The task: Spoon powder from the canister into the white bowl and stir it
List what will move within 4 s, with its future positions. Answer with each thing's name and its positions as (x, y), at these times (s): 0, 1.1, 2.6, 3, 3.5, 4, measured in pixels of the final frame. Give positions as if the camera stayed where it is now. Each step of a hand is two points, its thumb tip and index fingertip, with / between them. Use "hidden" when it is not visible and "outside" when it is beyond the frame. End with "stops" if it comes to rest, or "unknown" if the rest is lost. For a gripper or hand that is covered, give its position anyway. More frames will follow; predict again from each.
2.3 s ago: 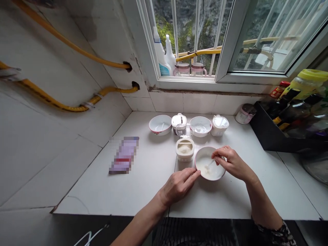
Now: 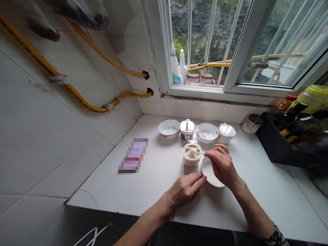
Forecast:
small white plastic spoon: (198, 152) (213, 164) (202, 154) (211, 153) (211, 166) (215, 162)
right hand: (212, 156)/(204, 157) (220, 158)/(216, 163) (214, 156)/(208, 157) (222, 151)/(218, 151) (218, 159)/(213, 163) (224, 155)/(220, 158)

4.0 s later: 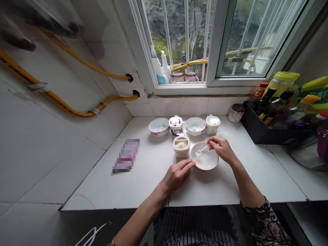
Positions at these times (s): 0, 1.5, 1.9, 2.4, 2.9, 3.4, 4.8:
small white plastic spoon: (203, 149) (204, 149) (200, 138) (194, 138) (201, 153) (202, 150) (203, 147)
right hand: (210, 142)/(207, 145) (210, 141)/(209, 143) (208, 132)/(206, 135) (205, 134)/(202, 135) (206, 146)/(203, 151) (209, 142)/(206, 145) (209, 141)/(208, 143)

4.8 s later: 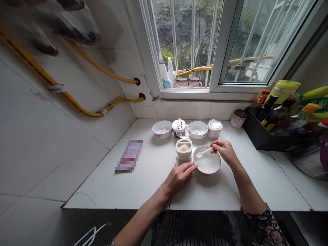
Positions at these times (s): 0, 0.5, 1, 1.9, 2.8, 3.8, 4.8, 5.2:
small white plastic spoon: (206, 151) (191, 144) (203, 142) (204, 155) (196, 139) (204, 157) (205, 154) (206, 153)
right hand: (212, 144)/(210, 147) (201, 143)/(196, 145) (213, 137)/(210, 139) (209, 148)/(207, 152) (205, 138)/(201, 138) (209, 150)/(207, 155) (211, 146)/(209, 150) (211, 145)/(210, 148)

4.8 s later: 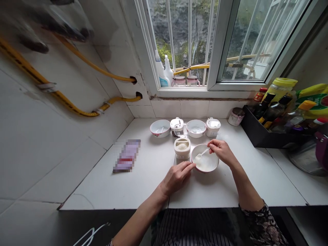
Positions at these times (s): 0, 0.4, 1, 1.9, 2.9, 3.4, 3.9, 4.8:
small white plastic spoon: (203, 152) (204, 151) (192, 140) (205, 151) (205, 151) (204, 151) (192, 139) (204, 145)
right hand: (209, 145)/(207, 148) (209, 144)/(208, 146) (199, 138)/(196, 140) (211, 143)/(208, 147) (211, 144)/(208, 147) (210, 143)/(208, 146) (200, 138)/(197, 139) (212, 138)/(210, 141)

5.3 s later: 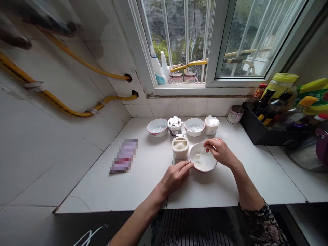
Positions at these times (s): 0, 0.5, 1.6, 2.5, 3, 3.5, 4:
small white plastic spoon: (201, 152) (203, 150) (187, 140) (204, 158) (203, 155) (203, 161) (201, 160)
right hand: (207, 145)/(204, 150) (209, 142)/(207, 145) (196, 139)/(191, 141) (207, 150)/(204, 155) (206, 148)/(203, 152) (210, 154)/(206, 159) (207, 153)/(203, 159)

